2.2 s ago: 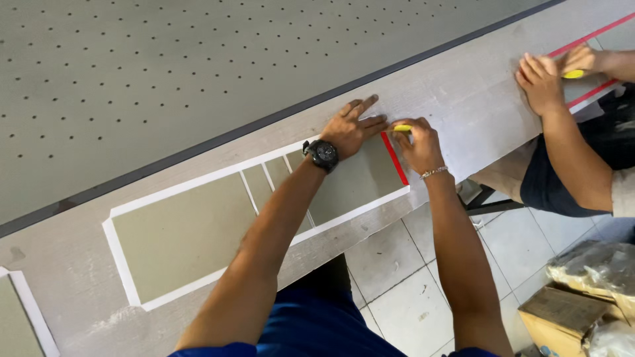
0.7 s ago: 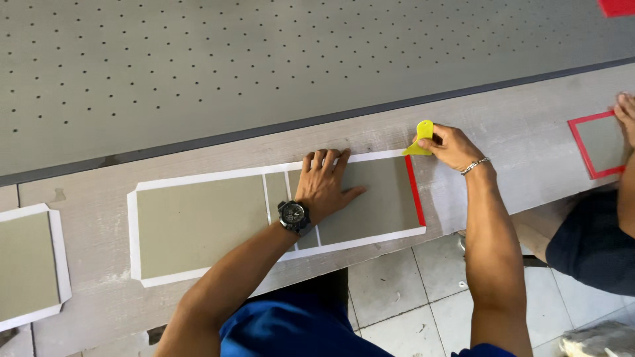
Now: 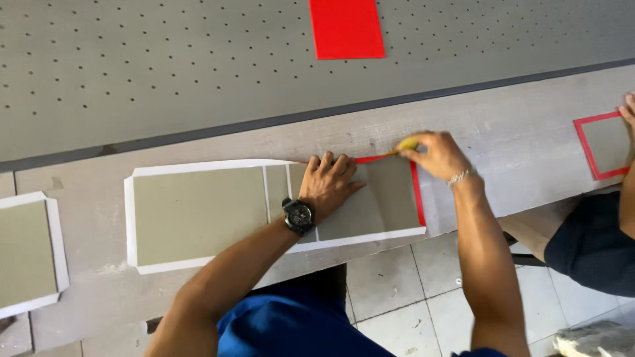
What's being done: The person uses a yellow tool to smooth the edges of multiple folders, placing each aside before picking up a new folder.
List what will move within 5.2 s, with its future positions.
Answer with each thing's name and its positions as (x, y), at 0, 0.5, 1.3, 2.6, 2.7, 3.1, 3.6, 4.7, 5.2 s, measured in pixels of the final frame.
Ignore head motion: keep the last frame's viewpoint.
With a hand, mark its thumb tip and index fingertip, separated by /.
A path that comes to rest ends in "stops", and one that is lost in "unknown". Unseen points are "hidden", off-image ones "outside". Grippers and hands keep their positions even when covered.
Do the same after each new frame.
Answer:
yellow plastic scraper: (406, 146) (369, 164) (335, 181) (288, 168) (295, 167) (259, 174) (301, 162) (325, 152) (461, 172)
red folder with gray inner panels: (278, 208) (265, 211) (263, 214) (293, 202) (291, 200) (293, 208) (292, 209) (305, 209) (312, 206)
left hand: (364, 186)/(353, 167) (344, 204)/(342, 170) (309, 200)/(309, 163) (289, 199)/(286, 175) (279, 193)/(273, 171) (243, 206)/(228, 177) (226, 218)/(220, 188) (201, 210)/(186, 187) (358, 203)/(342, 155)
right hand: (399, 155)/(398, 147) (378, 168)/(364, 162) (348, 190)/(334, 182) (293, 174)/(288, 168) (297, 172)/(293, 167) (262, 175)/(253, 174) (309, 164)/(291, 158) (325, 154)/(330, 144) (455, 170)/(464, 179)

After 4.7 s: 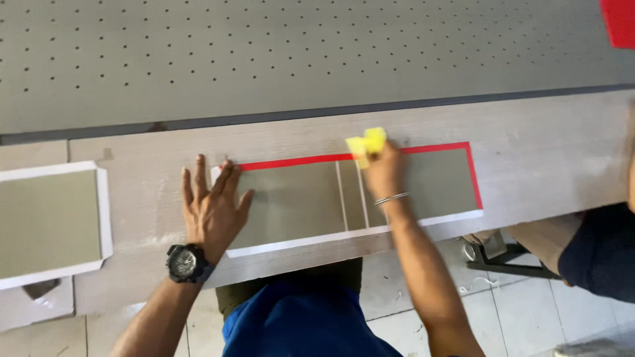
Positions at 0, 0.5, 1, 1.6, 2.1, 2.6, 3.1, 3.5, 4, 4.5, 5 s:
yellow plastic scraper: (365, 146) (490, 176) (491, 221) (344, 226) (442, 202) (439, 199) (447, 198) (441, 198) (385, 191) (417, 161) (475, 175)
red folder with gray inner panels: (349, 196) (346, 197) (303, 103) (287, 211) (274, 219) (273, 221) (274, 217) (270, 218) (269, 219) (270, 222) (273, 213)
left hand: (251, 190)/(239, 167) (391, 197)/(380, 150) (264, 102)/(265, 96) (320, 216)/(327, 199) (379, 178)/(391, 158) (403, 176)/(420, 160) (401, 166)/(417, 151) (399, 167)/(423, 145) (401, 157)/(401, 161) (394, 140)/(398, 140) (367, 142)/(368, 117)
right hand: (365, 147)/(370, 138) (485, 173)/(492, 183) (489, 214)/(494, 212) (342, 230)/(346, 219) (440, 204)/(443, 205) (436, 200)/(442, 204) (439, 199)/(444, 203) (431, 197)/(437, 198) (388, 201)/(385, 186) (409, 160)/(407, 157) (470, 178)/(470, 173)

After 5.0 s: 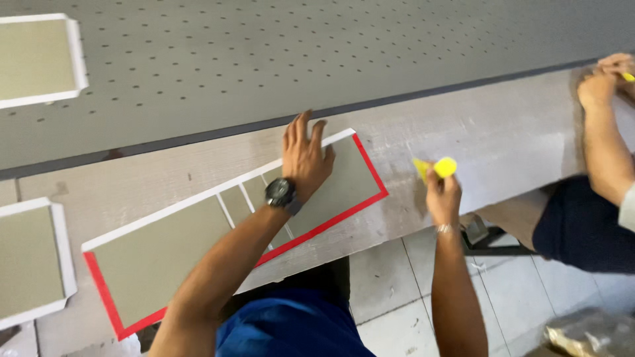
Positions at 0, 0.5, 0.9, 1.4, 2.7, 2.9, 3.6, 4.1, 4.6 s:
yellow plastic scraper: (434, 169) (343, 125) (360, 181) (334, 165) (289, 164) (285, 180) (352, 168) (272, 171) (257, 176)
red folder with gray inner panels: (240, 227) (248, 217) (243, 217) (239, 220) (243, 215) (242, 218) (238, 220) (241, 222) (234, 225)
left hand: (327, 147)/(324, 123) (328, 188)/(300, 148) (326, 192)/(310, 163) (315, 207)/(303, 170) (287, 193)/(268, 170) (281, 197)/(264, 174) (282, 199)/(261, 167) (240, 194)/(233, 182) (232, 221)/(224, 194)
right hand: (429, 172)/(430, 167) (339, 142)/(351, 138) (371, 189)/(353, 180) (340, 173)/(333, 163) (300, 164)/(290, 163) (298, 179)/(278, 178) (353, 171)/(342, 164) (274, 172)/(266, 171) (271, 179)/(248, 175)

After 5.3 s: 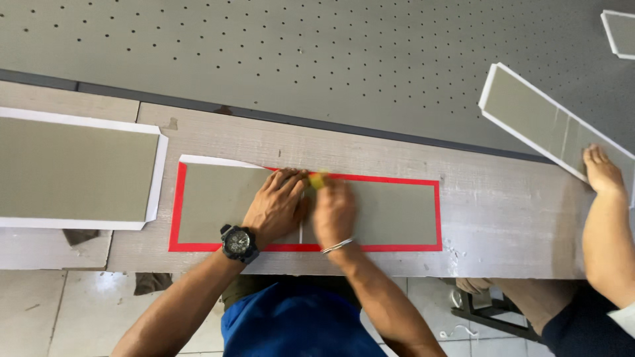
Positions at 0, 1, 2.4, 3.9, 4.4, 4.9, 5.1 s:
yellow plastic scraper: (316, 180) (401, 168) (328, 168) (540, 208) (455, 161) (332, 93) (289, 108)
red folder with gray inner panels: (310, 210) (427, 219) (411, 218) (450, 213) (381, 232) outside (309, 20)
left hand: (307, 196)/(308, 183) (368, 197)/(363, 170) (324, 186)/(319, 165) (304, 211)/(301, 182) (263, 202)/(259, 180) (86, 227)/(72, 212) (30, 209)/(9, 198)
right hand: (325, 192)/(322, 181) (396, 171)/(392, 167) (339, 173)/(329, 168) (536, 204)/(533, 218) unknown

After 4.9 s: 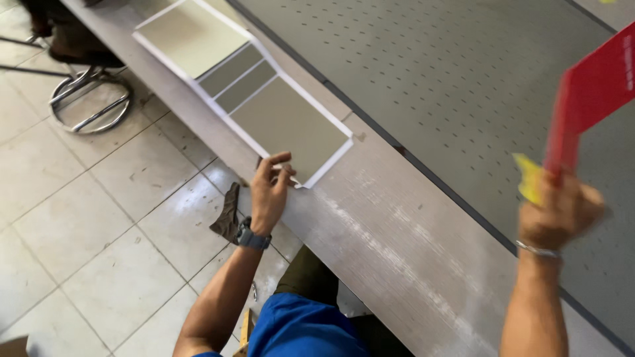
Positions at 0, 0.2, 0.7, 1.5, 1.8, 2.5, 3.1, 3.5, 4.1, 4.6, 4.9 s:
yellow plastic scraper: (530, 179) (472, 169) (390, 183) outside outside outside outside outside outside outside outside
red folder with gray inner panels: (589, 94) (550, 110) outside stops
red folder with gray inner panels: (245, 91) (245, 91) (359, 98) (428, 246) (456, 279) (438, 278) (429, 271) (430, 270) (436, 275) stops
left hand: (289, 166)/(289, 154) (275, 140)/(271, 129) (309, 58)/(307, 63) (352, 193)/(359, 182) (367, 169)/(366, 152) outside outside outside outside outside/(576, 311) outside/(558, 321)
right hand: (544, 187)/(548, 188) (469, 172)/(476, 167) (384, 186)/(390, 168) outside outside outside outside outside outside outside outside

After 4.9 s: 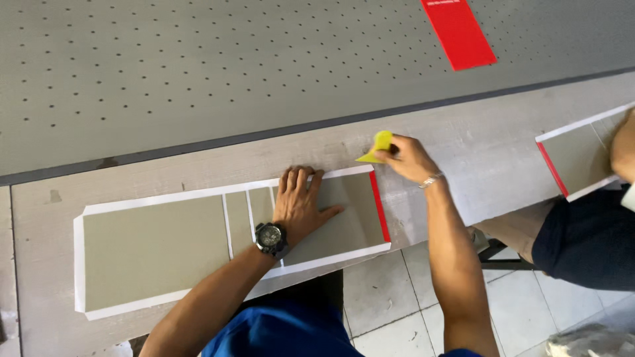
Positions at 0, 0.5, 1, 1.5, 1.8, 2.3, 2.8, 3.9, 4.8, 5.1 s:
yellow plastic scraper: (377, 149) (377, 157) (378, 148) (368, 196) (339, 187) (358, 205) (334, 203) (281, 187) (225, 193) (207, 232)
red folder with gray inner panels: (238, 237) (238, 238) (236, 240) (231, 235) (228, 233) (229, 234) (278, 227) (275, 228) (270, 238) (268, 240)
left hand: (341, 211)/(321, 172) (341, 210)/(320, 170) (340, 212)/(325, 186) (332, 216)/(323, 188) (327, 226)/(320, 190) (263, 230)/(241, 187) (304, 215)/(288, 182) (267, 208)/(272, 192) (212, 231)/(199, 199) (172, 228)/(145, 200)
right hand: (373, 156)/(376, 150) (373, 163)/(374, 157) (372, 153)/(371, 147) (376, 202)/(360, 196) (354, 193)/(336, 186) (364, 205)/(350, 197) (341, 205)/(323, 196) (283, 192)/(281, 185) (238, 197)/(220, 192) (217, 228)/(197, 228)

